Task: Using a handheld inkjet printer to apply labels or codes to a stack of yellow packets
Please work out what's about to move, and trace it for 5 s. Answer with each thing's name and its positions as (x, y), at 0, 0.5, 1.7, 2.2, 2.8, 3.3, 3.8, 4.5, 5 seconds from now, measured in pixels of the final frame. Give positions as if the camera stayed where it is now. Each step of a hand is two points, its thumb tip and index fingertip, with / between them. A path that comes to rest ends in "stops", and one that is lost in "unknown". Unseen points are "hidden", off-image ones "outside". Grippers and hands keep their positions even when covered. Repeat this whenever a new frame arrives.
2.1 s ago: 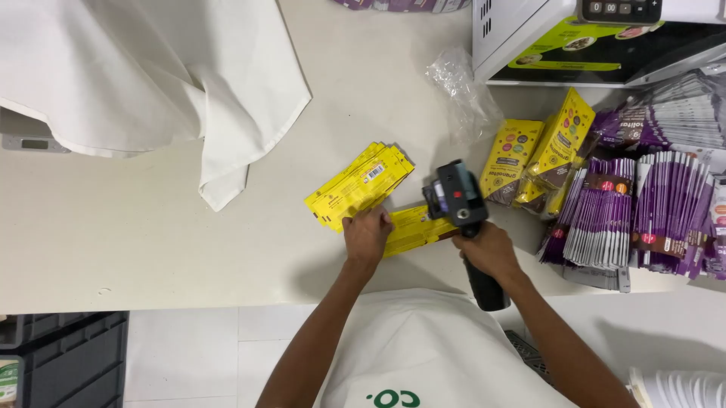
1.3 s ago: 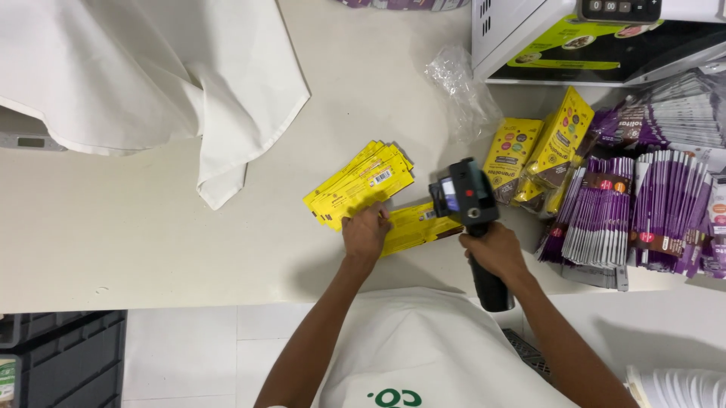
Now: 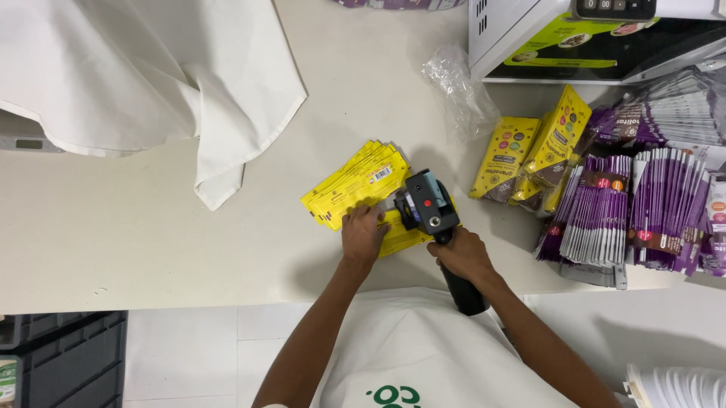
black handheld inkjet printer: (438, 224) (468, 217) (466, 215) (439, 225) (472, 216) (464, 218) (441, 229) (443, 225) (477, 214)
flat yellow packet: (402, 230) (370, 188) (366, 188) hidden hidden hidden hidden hidden hidden
flat yellow packet: hidden hidden hidden (403, 231) (377, 193) (369, 191) hidden hidden hidden
flat yellow packet: hidden hidden hidden hidden hidden hidden hidden (405, 234) (381, 196)
left hand: (387, 227)/(382, 220) (361, 205)/(349, 191) (388, 224)/(386, 215) (393, 230)/(385, 220) (355, 202)/(350, 199) (389, 226)/(384, 224) (392, 232)/(384, 222) (393, 228)/(387, 218) (361, 208)/(354, 199)
right hand: (428, 248)/(439, 248) (451, 241)/(462, 255) (452, 243)/(463, 248) (431, 250)/(441, 254) (457, 241)/(466, 253) (454, 241)/(464, 248) (433, 252)/(443, 256) (432, 249)/(442, 253) (462, 237)/(470, 250)

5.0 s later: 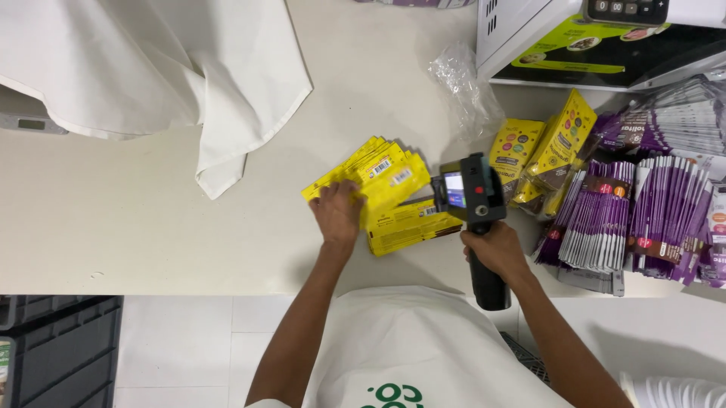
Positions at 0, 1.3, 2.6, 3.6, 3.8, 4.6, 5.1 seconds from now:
black handheld inkjet printer: (478, 212) (471, 211) (442, 226) (447, 225) (451, 221) (486, 218) (444, 226)
fanned pile of yellow packets: (363, 177) (363, 177) (363, 177) (363, 177) (363, 177) (352, 151) (348, 156)
left hand: (362, 201)/(355, 192) (388, 227)/(384, 219) (392, 228)/(386, 218) (392, 226)/(384, 212) (393, 226)/(385, 216) (355, 161)/(339, 128) (395, 233)/(387, 221)
right hand: (461, 234)/(469, 248) (454, 236)/(465, 245) (433, 249)/(445, 259) (436, 249)/(447, 256) (441, 246)/(453, 251) (466, 240)/(474, 256) (436, 249)/(447, 257)

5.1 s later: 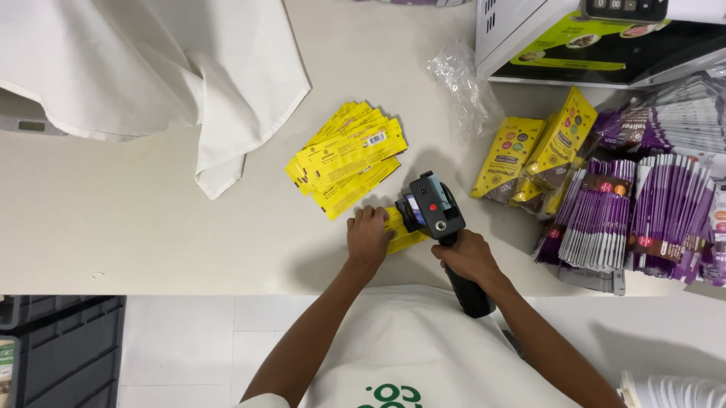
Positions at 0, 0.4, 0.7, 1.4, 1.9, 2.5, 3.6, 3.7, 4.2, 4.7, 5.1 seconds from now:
black handheld inkjet printer: (442, 227) (453, 221) (468, 217) (481, 212) (448, 219) (439, 224) (487, 210) (473, 213) (464, 216) (439, 224) (481, 217)
flat yellow packet: (405, 229) (405, 229) (366, 186) (359, 185) hidden hidden hidden hidden hidden hidden hidden
flat yellow packet: hidden hidden (408, 226) (396, 207) (362, 186) hidden hidden hidden hidden hidden hidden
flat yellow packet: hidden hidden hidden hidden hidden (403, 229) (395, 204) (370, 183) (362, 180) hidden hidden
flat yellow packet: hidden hidden hidden hidden hidden hidden hidden hidden hidden (404, 229) (389, 198)
left hand: (394, 233)/(386, 221) (390, 232)/(386, 222) (367, 208)/(361, 190) (371, 211)/(368, 207) (389, 229)/(383, 218) (393, 231)/(385, 220) (369, 206)/(368, 204) (361, 202)/(353, 187) (387, 224)/(383, 221) (391, 228)/(384, 219) (365, 205)/(357, 187)
right hand: (434, 250)/(445, 258) (443, 245)/(454, 250) (455, 242)/(462, 253) (461, 232)/(469, 247) (439, 244)/(450, 249) (432, 250)/(442, 252) (467, 230)/(475, 245) (457, 239)/(464, 251) (449, 242)/(460, 250) (431, 248)/(440, 252) (466, 239)/(473, 251)

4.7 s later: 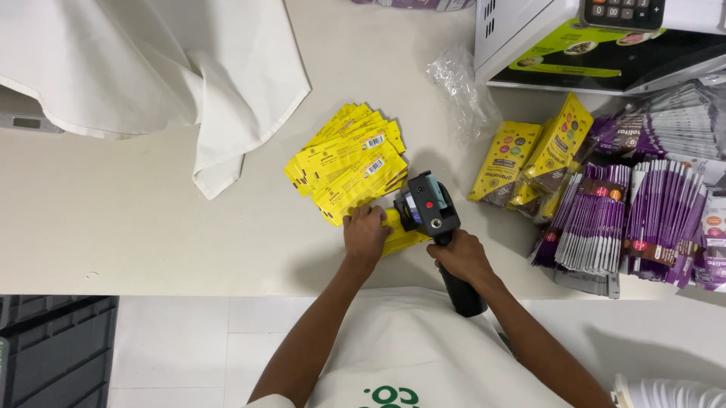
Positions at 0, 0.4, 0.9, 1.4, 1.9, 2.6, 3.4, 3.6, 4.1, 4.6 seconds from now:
black handheld inkjet printer: (438, 226) (480, 219) (455, 217) (448, 224) (483, 212) (480, 215) (491, 218) (490, 221) (437, 224) (493, 214)
flat yellow packet: (403, 230) (388, 200) (361, 187) hidden hidden hidden hidden hidden hidden hidden
flat yellow packet: hidden hidden hidden (406, 228) (403, 219) (370, 190) (367, 192) hidden hidden hidden
flat yellow packet: hidden hidden hidden hidden hidden (409, 221) (409, 221) (388, 197) (367, 189) (367, 189)
left hand: (390, 229)/(383, 221) (364, 206)/(356, 189) (389, 225)/(386, 214) (390, 229)/(384, 220) (382, 227)/(375, 216) (368, 192)/(363, 184) (399, 225)/(395, 208) (375, 201)/(373, 196) (389, 228)/(384, 218) (387, 227)/(381, 212)
right hand: (430, 250)/(439, 254) (465, 241)/(471, 252) (443, 242)/(453, 246) (436, 249)/(445, 255) (466, 235)/(472, 248) (464, 239)/(471, 252) (470, 242)/(471, 240) (466, 244)/(469, 254) (429, 249)/(438, 253) (474, 237)/(480, 247)

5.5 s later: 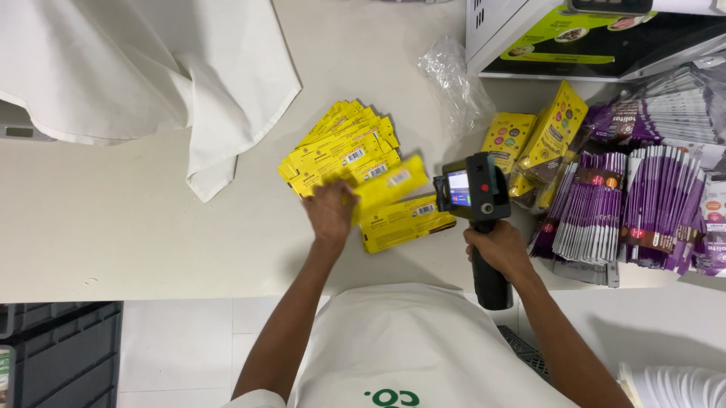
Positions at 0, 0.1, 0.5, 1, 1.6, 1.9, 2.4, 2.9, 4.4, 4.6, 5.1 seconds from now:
black handheld inkjet printer: (481, 210) (469, 212) (431, 220) (468, 208) (469, 207) (438, 216) (468, 207) (448, 214) (447, 217) (467, 210) (447, 214)
flat yellow packet: (381, 189) (364, 179) (360, 183) hidden hidden hidden hidden hidden hidden hidden hidden
flat yellow packet: (406, 222) (406, 222) (406, 222) (373, 191) (361, 183) hidden hidden hidden hidden hidden hidden
flat yellow packet: hidden hidden hidden (403, 224) (402, 217) (399, 225) (379, 193) (359, 185) hidden hidden hidden
flat yellow packet: hidden hidden hidden hidden hidden hidden hidden hidden (405, 222) (383, 197) (366, 192)
left hand: (355, 199)/(349, 195) (357, 200)/(352, 191) (385, 225)/(377, 215) (355, 202)/(345, 193) (374, 219)/(369, 209) (386, 222)/(381, 204) (352, 201)/(344, 188) (381, 219)/(378, 209) (389, 224)/(382, 218) (360, 203)/(353, 194) (385, 219)/(383, 207)
right hand: (463, 232)/(470, 246) (455, 236)/(462, 248) (423, 244)/(434, 249) (451, 230)/(460, 244) (455, 232)/(462, 240) (425, 243)/(438, 246) (454, 230)/(461, 240) (435, 238)/(446, 242) (438, 240)/(449, 244) (452, 233)/(460, 245) (435, 239)/(444, 241)

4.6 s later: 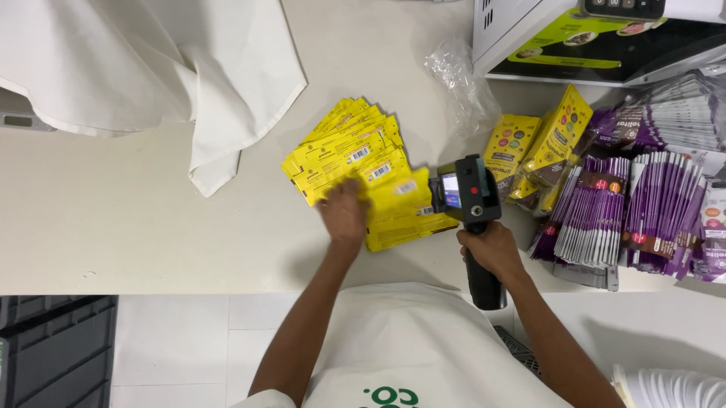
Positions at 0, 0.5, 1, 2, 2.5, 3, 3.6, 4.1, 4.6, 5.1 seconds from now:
black handheld inkjet printer: (473, 212) (452, 215) (446, 220) (439, 219) (468, 214) (463, 213) (476, 213) (456, 216) (439, 220) (462, 212)
flat yellow packet: (388, 196) (371, 191) hidden hidden hidden hidden hidden hidden hidden hidden
flat yellow packet: hidden (407, 223) (367, 203) (365, 182) hidden hidden hidden hidden hidden hidden
flat yellow packet: hidden hidden hidden (401, 225) (375, 175) (369, 173) hidden hidden hidden hidden
flat yellow packet: hidden hidden hidden hidden (409, 219) (409, 219) (379, 183) (375, 179) hidden hidden
flat yellow packet: hidden hidden hidden hidden hidden hidden hidden hidden (403, 225) (372, 176)
left hand: (365, 202)/(358, 193) (389, 219)/(387, 207) (384, 219)/(383, 202) (392, 222)/(385, 209) (359, 188)/(355, 173) (391, 217)/(387, 206) (358, 188)/(354, 177) (387, 219)/(385, 212) (394, 223)/(388, 212) (372, 189)/(362, 173)
right hand: (458, 235)/(465, 247) (440, 240)/(449, 242) (435, 243)/(446, 253) (429, 245)/(438, 245) (452, 238)/(458, 248) (448, 238)/(458, 243) (460, 238)/(465, 249) (442, 240)/(452, 243) (426, 242)/(437, 248) (447, 237)/(453, 248)

